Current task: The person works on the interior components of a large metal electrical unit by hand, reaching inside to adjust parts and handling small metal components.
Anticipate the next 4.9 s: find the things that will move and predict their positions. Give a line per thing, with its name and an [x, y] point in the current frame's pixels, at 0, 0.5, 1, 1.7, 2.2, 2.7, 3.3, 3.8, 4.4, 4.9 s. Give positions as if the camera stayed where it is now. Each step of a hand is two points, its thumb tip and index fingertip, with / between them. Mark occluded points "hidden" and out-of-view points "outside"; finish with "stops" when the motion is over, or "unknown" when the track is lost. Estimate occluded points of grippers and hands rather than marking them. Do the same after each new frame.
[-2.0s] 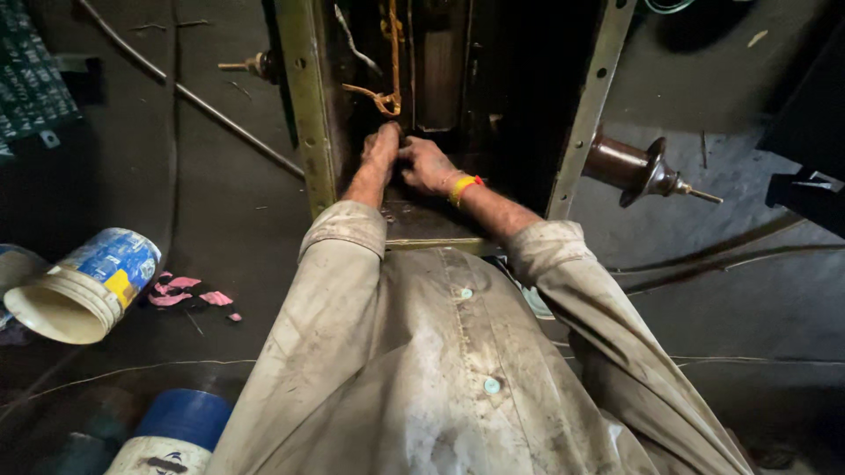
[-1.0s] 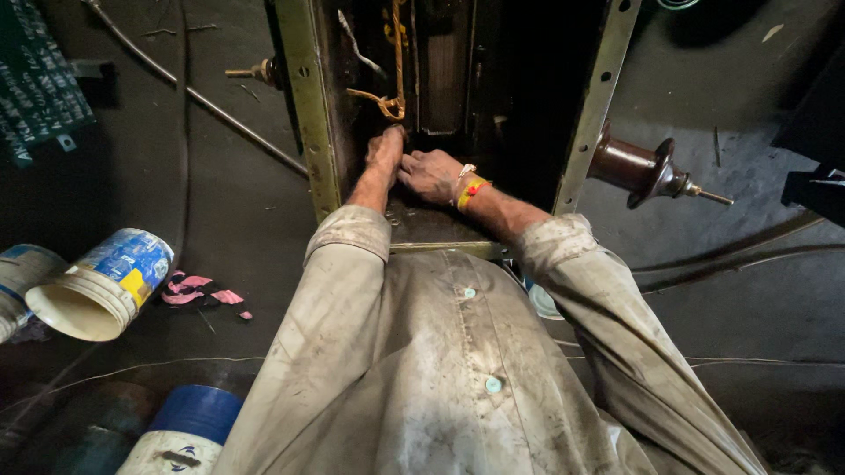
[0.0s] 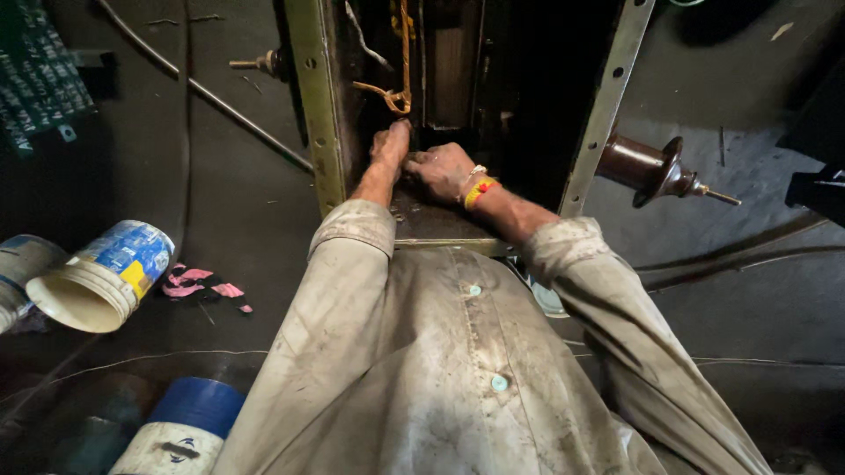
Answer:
steel bolt with washer: hidden hidden hidden hidden hidden hidden hidden hidden [571, 298] [711, 347]
left hand: [405, 119]/[393, 134] [405, 119]/[392, 135] [406, 120]/[389, 136] [405, 121]/[394, 138] [405, 119]/[392, 135] [405, 120]/[397, 136] [405, 121]/[403, 137] [413, 121]/[415, 128] outside outside
right hand: [425, 176]/[413, 167] [406, 188]/[408, 168] [408, 180]/[409, 159] [417, 167]/[417, 162] [413, 166]/[420, 172] [410, 162]/[416, 167] [402, 163]/[409, 165] [412, 171]/[423, 164] [593, 298]/[572, 277] [726, 337]/[705, 327]

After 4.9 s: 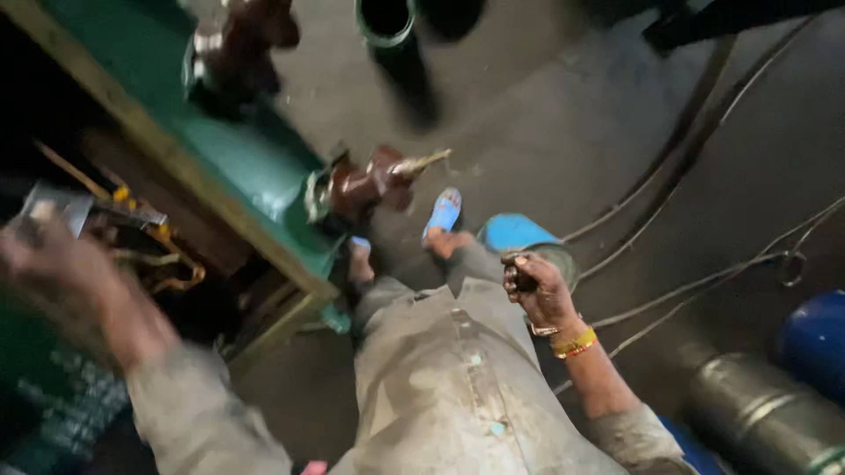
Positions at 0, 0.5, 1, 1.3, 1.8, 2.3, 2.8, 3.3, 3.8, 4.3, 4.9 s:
slotted metal bracket: [55, 214] [468, 80] [470, 10] outside outside outside outside outside outside outside hidden
steel bolt with washer: [524, 280] [496, 93] [503, 30] [505, 8] outside outside outside outside outside outside outside
left hand: [61, 216]/[56, 207] [465, 93]/[455, 91] outside/[468, 7] outside outside outside outside outside outside outside outside
right hand: [523, 263]/[509, 266] [494, 101]/[484, 109] [504, 10]/[502, 11] [499, 3]/[494, 9] [466, 9]/[463, 13] outside outside outside outside outside outside

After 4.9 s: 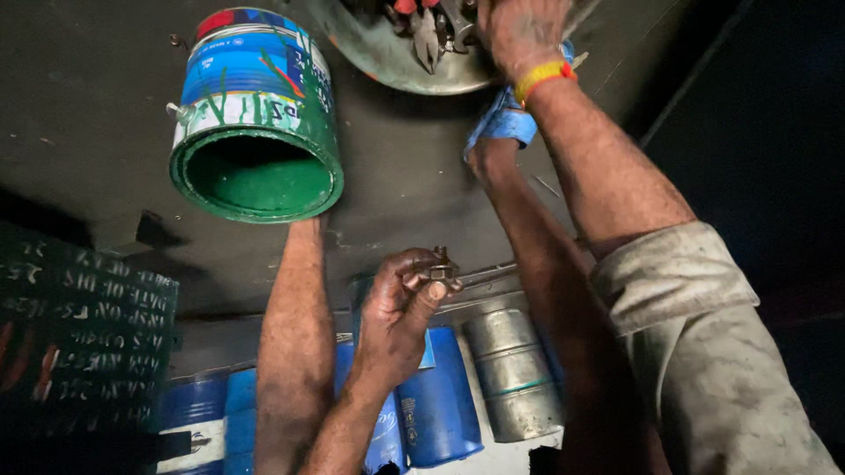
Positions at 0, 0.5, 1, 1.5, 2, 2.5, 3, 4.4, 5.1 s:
steel bolt with washer: [441, 268] [424, 277] [415, 280] [402, 290] [409, 287] outside outside hidden hidden
steel bolt: hidden hidden [484, 74] [435, 244] [444, 256] outside outside hidden hidden
left hand: [442, 290]/[435, 262] [426, 302]/[421, 271] [420, 300]/[407, 276] [411, 311]/[386, 291] [413, 307]/[387, 287] outside outside outside outside
right hand: [497, 8]/outside [508, 35]/[522, 9] [487, 79]/[485, 62] [454, 255]/[442, 241] [461, 263]/[441, 238] outside outside outside outside

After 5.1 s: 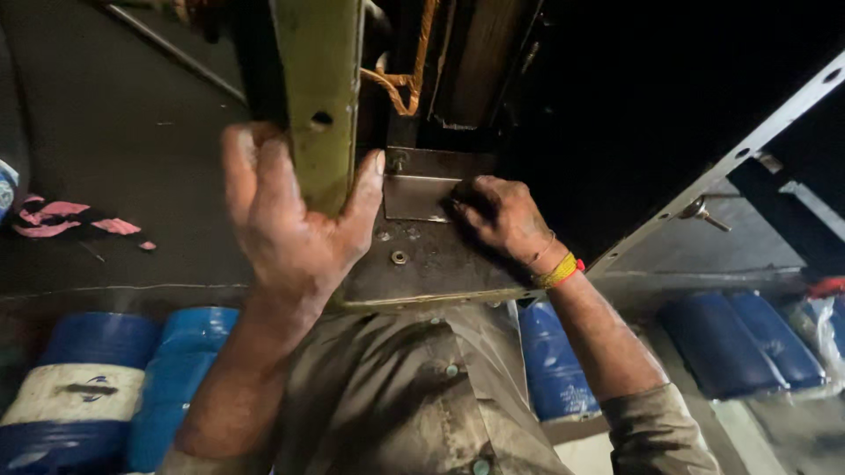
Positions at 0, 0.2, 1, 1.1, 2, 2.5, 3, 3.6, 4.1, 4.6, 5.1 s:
left hand: [379, 160]/[316, 143] [369, 167]/[336, 151] [370, 149]/[313, 118] [374, 150]/[319, 131] [370, 166]/[308, 158] [372, 168]/[317, 159] [369, 166]/[317, 154] [368, 158]/[313, 151] [369, 161]/[307, 142] [369, 166]/[319, 155] [368, 163]/[313, 151]
right hand: [463, 208]/[471, 187] [462, 213]/[469, 187] [466, 207]/[469, 196] [461, 205]/[467, 197] [458, 205]/[473, 191] [455, 205]/[466, 175] [449, 191]/[466, 160] [451, 199]/[462, 178] [444, 202]/[461, 174] [444, 189]/[463, 152] [442, 195]/[454, 170]

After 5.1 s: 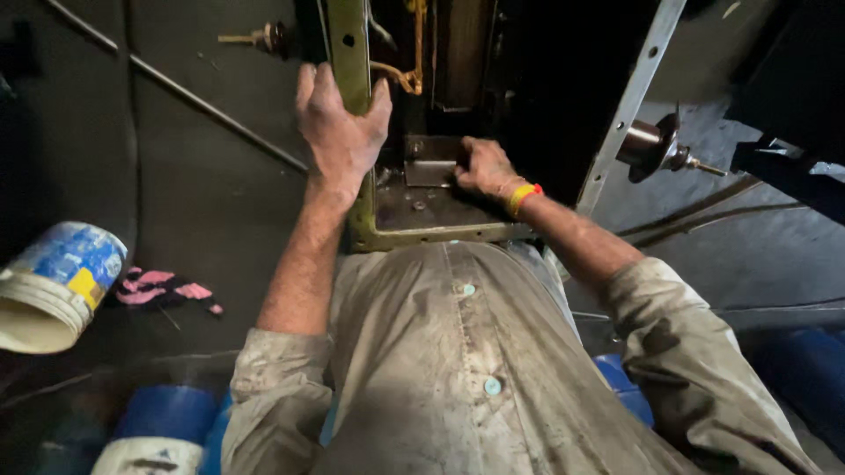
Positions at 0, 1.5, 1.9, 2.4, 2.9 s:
right hand: [453, 170]/[461, 150] [450, 170]/[474, 166] [460, 182]/[473, 173] [454, 174]/[475, 167] [458, 178]/[450, 173]

